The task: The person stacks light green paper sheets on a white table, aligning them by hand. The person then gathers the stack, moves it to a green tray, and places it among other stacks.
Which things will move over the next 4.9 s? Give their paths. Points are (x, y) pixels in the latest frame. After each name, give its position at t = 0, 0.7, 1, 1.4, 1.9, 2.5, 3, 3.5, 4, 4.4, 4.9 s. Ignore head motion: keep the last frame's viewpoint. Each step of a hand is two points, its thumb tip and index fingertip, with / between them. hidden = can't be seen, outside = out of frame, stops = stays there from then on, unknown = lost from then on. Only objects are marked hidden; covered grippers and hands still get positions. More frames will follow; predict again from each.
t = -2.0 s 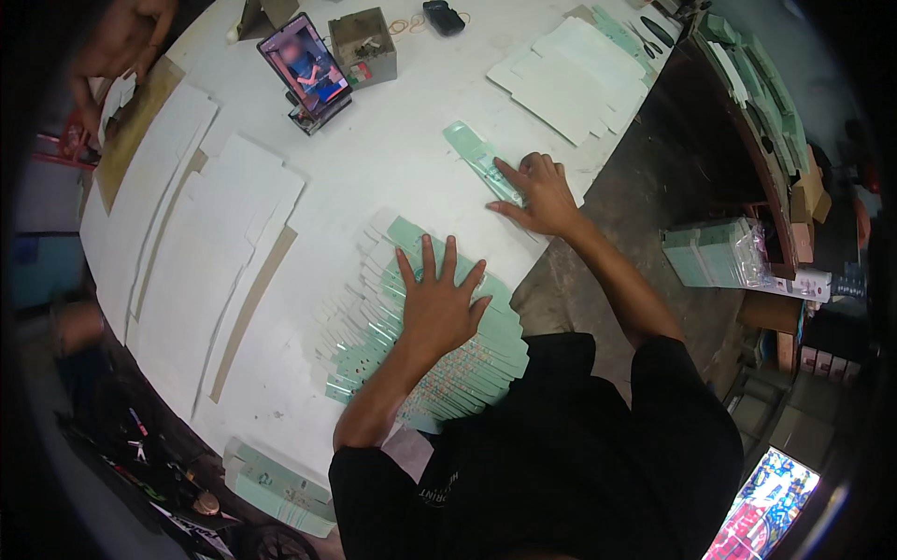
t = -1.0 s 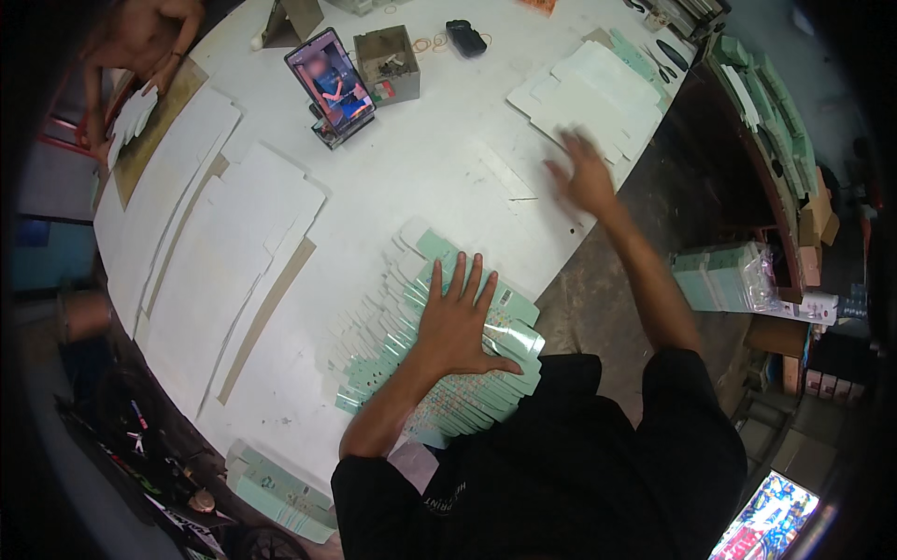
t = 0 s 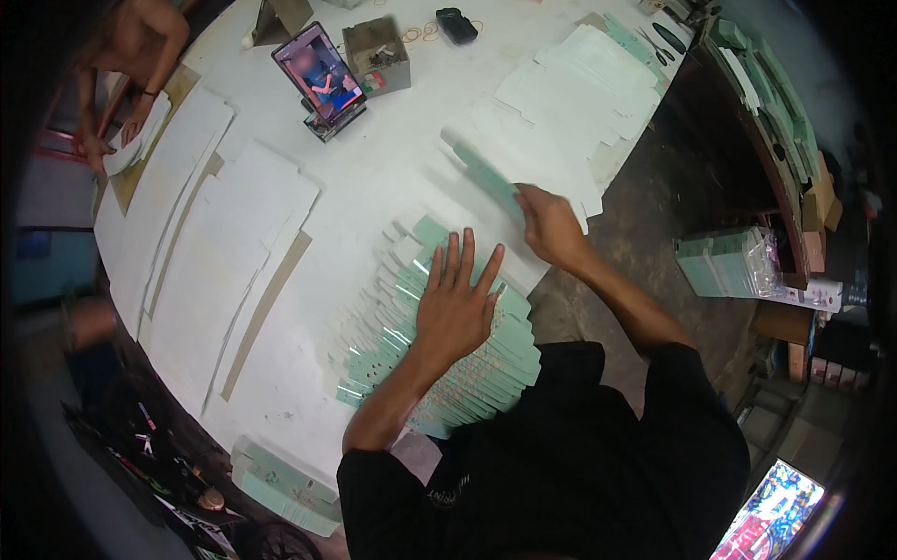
fanned stack of folded green cartons: (437, 340) (437, 340) (437, 340) (437, 340) (437, 340) (437, 340) (431, 339) (435, 337) (426, 337) (419, 340) (419, 342)
green and white carton blank: hidden (498, 179) (475, 259) hidden hidden hidden hidden hidden hidden hidden hidden
green and white carton blank: hidden hidden hidden hidden (483, 193) (465, 266) hidden hidden hidden hidden hidden
left hand: (494, 296)/(496, 249) (499, 305)/(490, 264) (504, 314)/(489, 255) (505, 306)/(475, 271) (488, 295)/(478, 249) (495, 303)/(466, 254) (459, 296)/(426, 244) (396, 264)/(391, 239) (449, 328)/(384, 311) (415, 350)/(356, 332) (396, 360)/(341, 349)
right hand: (515, 207)/(513, 190) (518, 195)/(511, 169) (492, 255)/(490, 251) (549, 155)/(540, 132) (500, 216)/(496, 190) (484, 251)/(487, 243) (468, 287)/(450, 224) (422, 357)/(407, 271) (413, 325)/(395, 264) (403, 334)/(397, 261) (400, 332)/(397, 261)

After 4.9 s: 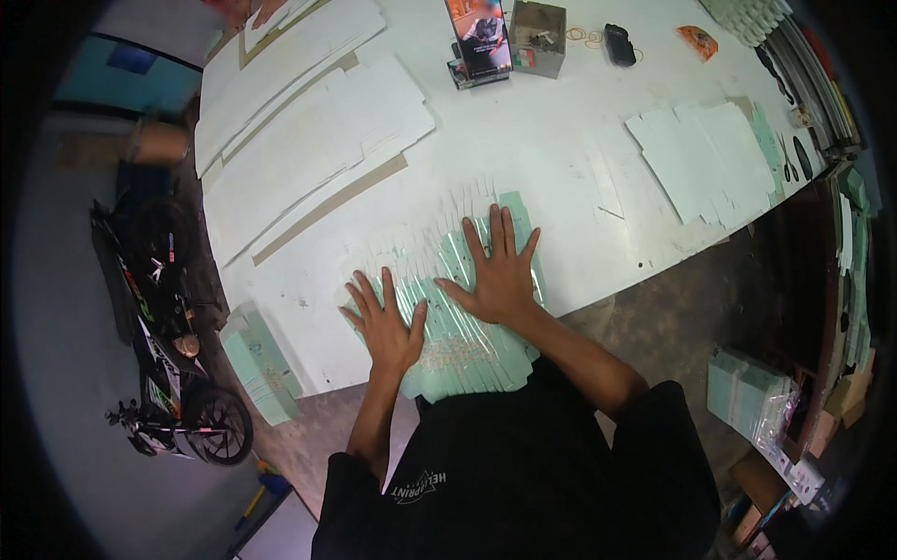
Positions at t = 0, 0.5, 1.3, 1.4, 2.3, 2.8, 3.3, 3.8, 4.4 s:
fanned stack of folded green cartons: (451, 301) (439, 304) (443, 298) (442, 298) (440, 301) (431, 297) (432, 309) stops
pile of flat white carton blanks: (701, 162) (701, 162) (701, 162) (701, 162) (701, 162) (701, 162) (701, 162) (701, 162) (682, 158)
left hand: (423, 305)/(381, 271) (484, 313)/(447, 257) (525, 288)/(528, 234) (524, 286)/(527, 239) (530, 295)/(540, 266) (528, 311)/(539, 283) (504, 308)/(510, 284) (520, 306)/(531, 254) (504, 312)/(514, 263)
right hand: (441, 282)/(471, 221) (459, 265)/(475, 217) (498, 282)/(499, 248) (501, 298)/(499, 265) (447, 228)/(441, 207) (524, 223)/(522, 197) (496, 338)/(500, 329) (657, 206)/(668, 195) (731, 152)/(758, 139)

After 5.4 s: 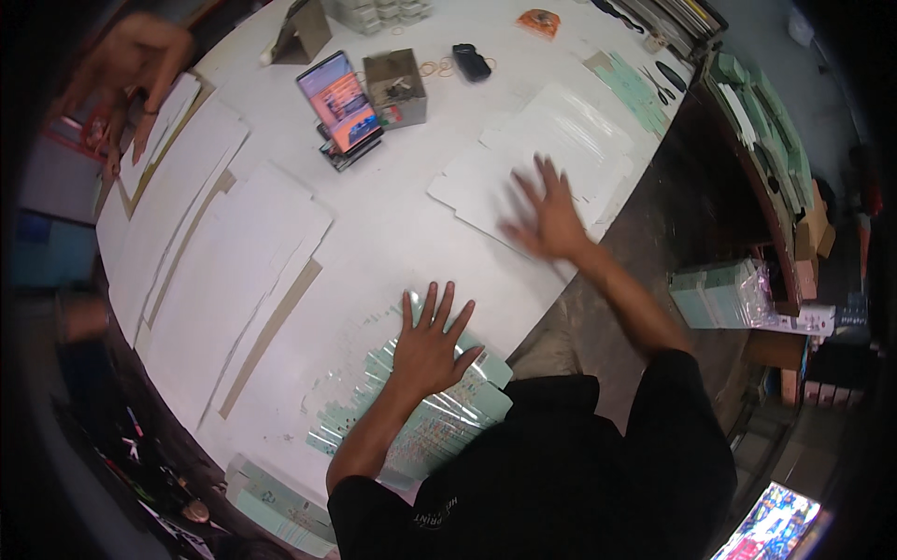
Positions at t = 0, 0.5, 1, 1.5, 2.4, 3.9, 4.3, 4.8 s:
green and white carton blank: hidden (474, 256) (462, 308) hidden hidden hidden hidden hidden
green and white carton blank: hidden hidden hidden hidden hidden (524, 214) (477, 261) hidden
left hand: (479, 349)/(469, 301) (453, 334)/(469, 291) (453, 346)/(472, 297) (483, 365)/(474, 309) (497, 357)/(490, 303) (498, 363)/(492, 320) (477, 346)/(482, 305) (489, 343)/(477, 312)
right hand: (507, 225)/(519, 172) (490, 280)/(488, 264) (500, 276)/(500, 244) (524, 257)/(516, 228) (507, 244)/(519, 199) (527, 233)/(525, 206) (490, 277)/(488, 271) (520, 245)/(512, 222)

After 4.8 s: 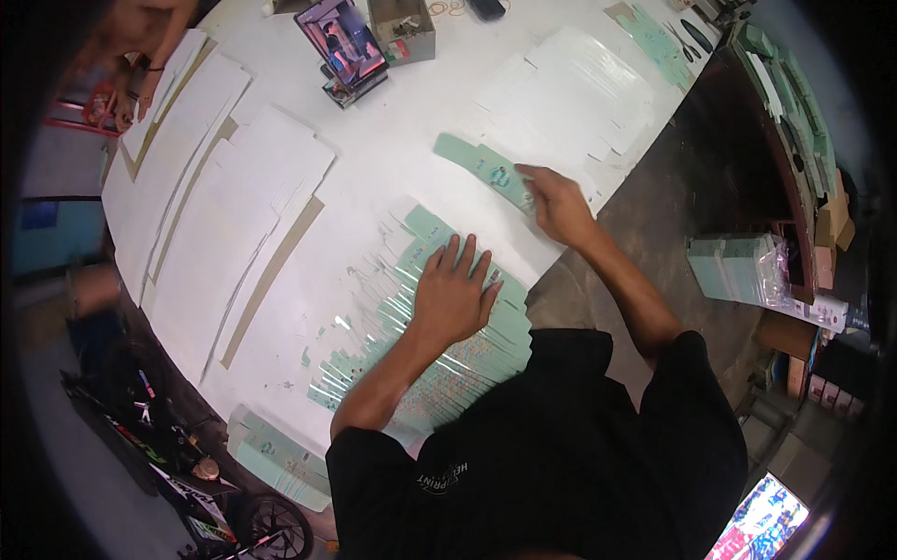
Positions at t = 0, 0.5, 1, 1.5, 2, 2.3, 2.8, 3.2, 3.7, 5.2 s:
green and white carton blank: (507, 182) (476, 253) hidden hidden hidden hidden hidden hidden hidden hidden
green and white carton blank: hidden hidden (500, 171) (488, 255) hidden hidden hidden hidden hidden hidden
green and white carton blank: hidden hidden hidden hidden (509, 161) (484, 247) hidden hidden hidden hidden
green and white carton blank: hidden hidden hidden hidden hidden hidden (497, 181) (480, 247) hidden hidden
left hand: (496, 286)/(485, 253) (502, 319)/(494, 247) (489, 280)/(492, 245) (504, 292)/(500, 243) (498, 283)/(498, 245) (485, 293)/(509, 248) (496, 284)/(496, 245) (502, 309)/(496, 244) (480, 287)/(497, 237) (488, 284)/(499, 237)
right hand: (531, 184)/(523, 160) (519, 193)/(527, 178) (511, 196)/(510, 174) (499, 244)/(500, 243) (541, 173)/(529, 150) (496, 246)/(498, 243) (516, 198)/(515, 173) (529, 187)/(528, 166) (492, 235)/(498, 227) (494, 229)/(500, 230)

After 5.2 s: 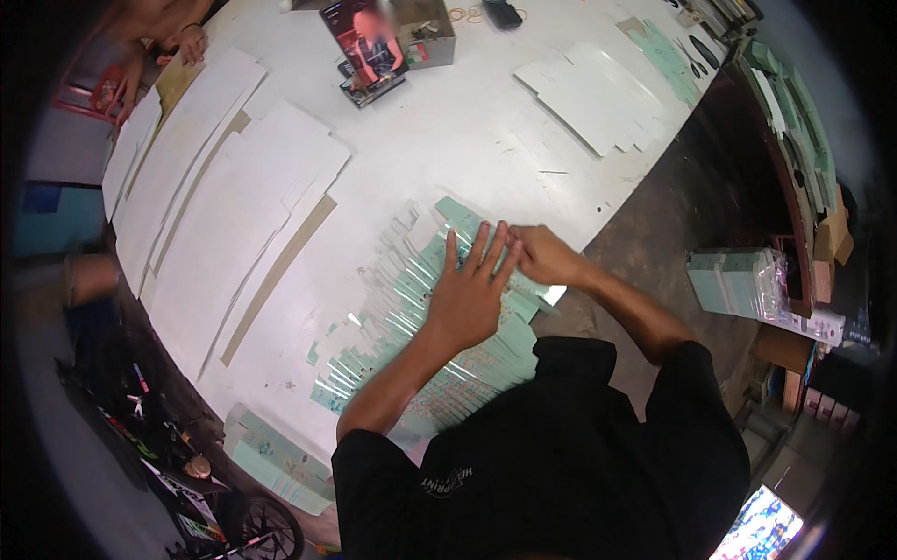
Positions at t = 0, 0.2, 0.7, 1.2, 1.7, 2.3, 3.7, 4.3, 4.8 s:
green and white carton blank: hidden hidden (532, 163) (504, 230) hidden hidden hidden hidden hidden
green and white carton blank: hidden hidden hidden hidden hidden (556, 213) (528, 213) (496, 262) hidden
left hand: (498, 289)/(512, 243) (496, 297)/(515, 244) (512, 293)/(497, 249) (491, 298)/(510, 244) (508, 303)/(511, 245) (510, 289)/(491, 253) (507, 292)/(489, 253) (498, 311)/(514, 252) (507, 289)/(519, 250)
right hand: (506, 236)/(511, 237) (502, 245)/(507, 251) (558, 169)/(551, 141) (516, 219)/(520, 225) (512, 245)/(516, 248) (530, 227)/(533, 194) (515, 238)/(518, 209) (539, 195)/(537, 185) (518, 220)/(518, 209)

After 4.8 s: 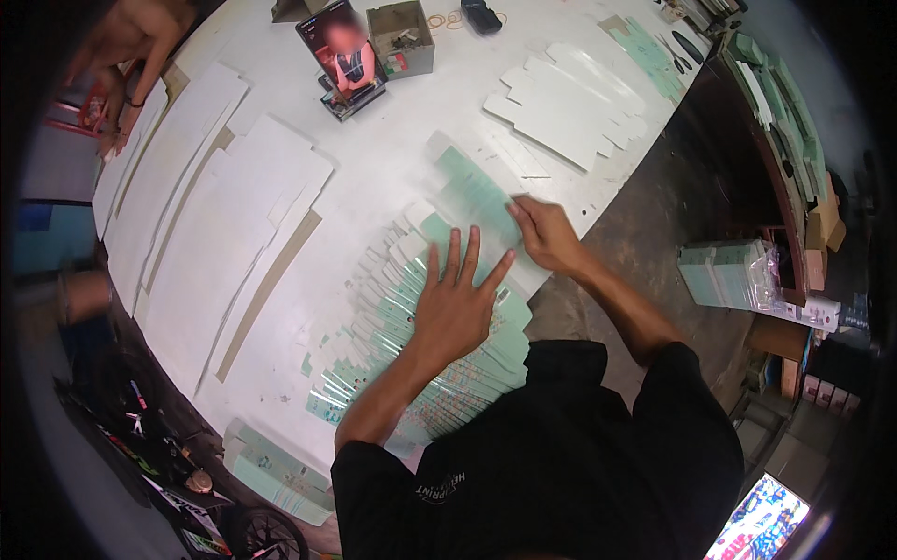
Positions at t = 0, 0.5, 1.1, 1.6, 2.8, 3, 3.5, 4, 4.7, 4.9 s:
green and white carton blank: hidden (513, 177) (489, 262) hidden hidden hidden hidden hidden hidden hidden
green and white carton blank: hidden hidden hidden hidden (498, 179) (494, 186) (483, 264) hidden hidden hidden
green and white carton blank: hidden hidden hidden hidden hidden hidden (569, 118) (490, 271) hidden hidden
green and white carton blank: hidden hidden hidden hidden hidden hidden hidden (570, 118) (492, 239) (482, 260)
left hand: (494, 297)/(505, 257) (508, 310)/(492, 264) (505, 320)/(498, 265) (489, 296)/(476, 240) (497, 296)/(488, 266) (495, 294)/(499, 249) (513, 319)/(502, 268) (491, 315)/(512, 262) (504, 305)/(518, 259) (506, 318)/(503, 259)
right hand: (503, 227)/(504, 216) (539, 191)/(533, 166) (571, 140)/(570, 114) (498, 236)/(500, 236) (530, 186)/(517, 162) (511, 205)/(505, 186) (572, 142)/(573, 114) (505, 262)/(508, 258) (505, 234)/(499, 227) (501, 244)/(516, 244)

